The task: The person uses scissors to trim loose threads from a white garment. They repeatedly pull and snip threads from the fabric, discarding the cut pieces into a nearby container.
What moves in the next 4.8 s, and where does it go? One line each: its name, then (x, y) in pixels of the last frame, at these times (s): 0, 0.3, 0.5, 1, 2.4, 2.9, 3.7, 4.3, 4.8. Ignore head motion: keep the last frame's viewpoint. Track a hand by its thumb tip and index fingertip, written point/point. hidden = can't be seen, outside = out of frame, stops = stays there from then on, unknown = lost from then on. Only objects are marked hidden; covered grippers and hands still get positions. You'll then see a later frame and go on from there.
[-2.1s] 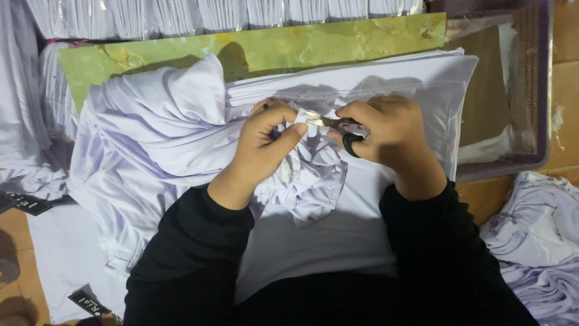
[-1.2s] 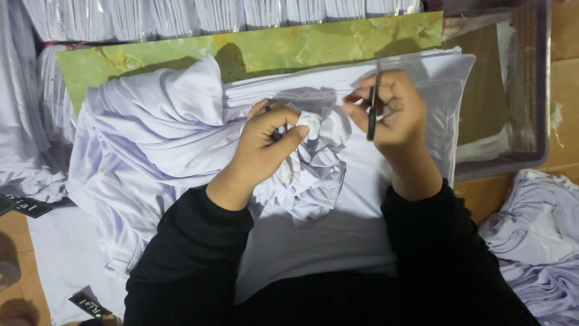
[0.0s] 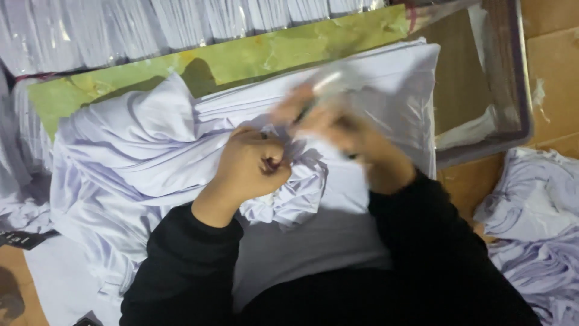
black-handled scissors: (321, 100) (380, 70) (324, 81) (372, 71) (420, 149) (339, 164) (403, 89) (416, 71) (361, 76)
crumpled white garment: (291, 186) (293, 175) (291, 182) (289, 180) (291, 186) (278, 160) (277, 110) (262, 99) (249, 85)
left hand: (280, 160)/(260, 170) (288, 152)/(263, 167) (288, 156)/(265, 166) (290, 165)/(271, 168) (275, 143)/(279, 132) (205, 122)/(190, 85) (242, 119)/(239, 116) (250, 139)/(246, 119) (225, 118)/(211, 105)
right hand: (356, 152)/(319, 129) (411, 44)/(407, 41) (390, 60)/(372, 60) (320, 83)/(292, 78) (400, 145)/(398, 133) (325, 154)/(328, 152) (390, 87)/(391, 68) (411, 68)/(406, 53) (330, 101)/(342, 63)

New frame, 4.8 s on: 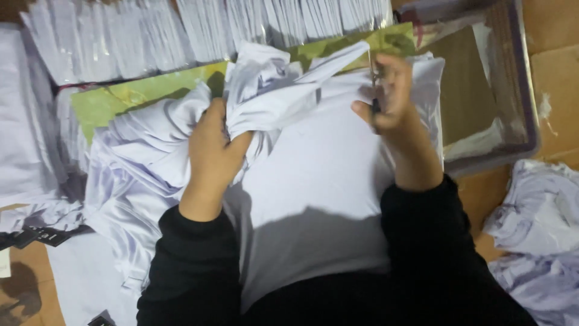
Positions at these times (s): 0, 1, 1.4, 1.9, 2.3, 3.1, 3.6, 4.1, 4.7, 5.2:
black-handled scissors: (375, 89) (332, 140) (381, 105) (346, 132) (324, 157) (356, 128) (337, 158) (344, 155) (353, 128) (316, 158)
crumpled white garment: (270, 95) (232, 139) (234, 143) (247, 154) (259, 159) (289, 168) (288, 169) (288, 168) (290, 171) (278, 165)
left hand: (246, 125)/(234, 113) (212, 120)/(216, 96) (211, 140)/(220, 118) (218, 151)/(235, 136) (246, 155)/(261, 142) (306, 158)/(306, 158) (300, 151)/(304, 158) (302, 154)/(306, 159) (305, 160)/(303, 167) (275, 135)/(278, 146)
right hand: (344, 111)/(357, 77) (352, 141)/(314, 141) (353, 108)/(360, 100) (320, 152)/(327, 128) (300, 165)/(311, 146) (323, 137)/(339, 121) (308, 152)/(321, 142) (313, 156)/(333, 143) (323, 141)/(337, 128) (311, 161)/(321, 147)

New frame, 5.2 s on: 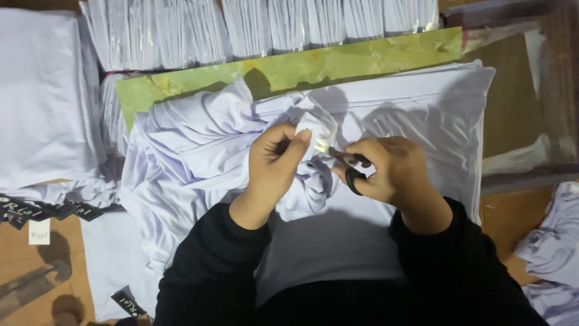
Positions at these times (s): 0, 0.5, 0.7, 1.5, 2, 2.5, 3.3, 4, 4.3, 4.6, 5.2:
black-handled scissors: (345, 159) (345, 149) (348, 147) (363, 160) (370, 151) (358, 157) (358, 146) (355, 152) (384, 147) (383, 147) (369, 151)
crumpled white garment: (306, 163) (309, 166) (309, 166) (313, 168) (315, 169) (310, 165) (313, 167) (312, 162) (321, 168) (316, 169) (314, 169)
left hand: (306, 132)/(308, 144) (318, 139)/(315, 149) (317, 138)/(315, 149) (334, 153)/(326, 161) (336, 161)/(329, 163) (309, 137)/(310, 147) (316, 138)/(316, 148) (330, 182)/(311, 190) (327, 148)/(315, 120) (327, 148)/(327, 152) (335, 163)/(339, 156)
right hand: (339, 162)/(351, 149) (341, 152)/(353, 139) (343, 149)/(355, 137) (336, 153)/(351, 143) (347, 155)/(362, 137) (342, 157)/(356, 142) (346, 145)/(358, 134) (324, 145)/(339, 131) (343, 148)/(356, 137) (348, 144)/(367, 133) (331, 156)/(349, 142)

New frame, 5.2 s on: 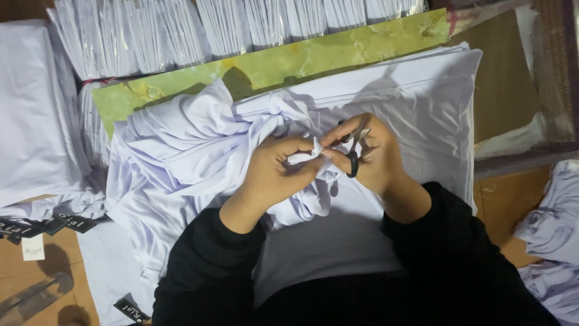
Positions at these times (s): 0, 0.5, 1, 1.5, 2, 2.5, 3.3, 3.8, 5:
black-handled scissors: (355, 145) (375, 127) (324, 149) (330, 146) (331, 145) (337, 143) (373, 127) (366, 150) (357, 135)
left hand: (320, 159)/(324, 153) (314, 153)/(316, 152) (288, 134)/(294, 140) (298, 137)/(302, 141) (302, 139)/(307, 146) (280, 128)/(287, 131) (304, 145)/(307, 144) (293, 148)/(308, 139) (295, 146)/(305, 155)
right hand: (316, 153)/(333, 137) (338, 125)/(355, 116) (322, 151)/(334, 140) (328, 147)/(333, 134) (329, 143)/(334, 134) (328, 141)/(343, 128) (339, 130)/(357, 108) (322, 172)/(336, 144) (330, 146)/(342, 128)

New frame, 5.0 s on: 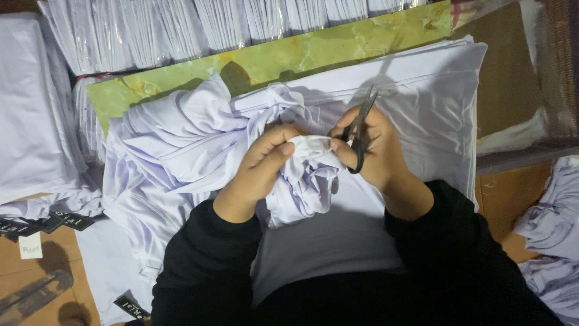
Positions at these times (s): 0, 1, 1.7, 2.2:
black-handled scissors: (358, 131) (381, 128) (332, 150) (333, 152)
left hand: (295, 143)/(306, 153) (311, 147)/(313, 151) (299, 145)/(303, 154) (295, 143)/(299, 153)
right hand: (331, 142)/(343, 124) (343, 133)/(363, 121) (323, 148)/(331, 140) (318, 161)/(333, 141)

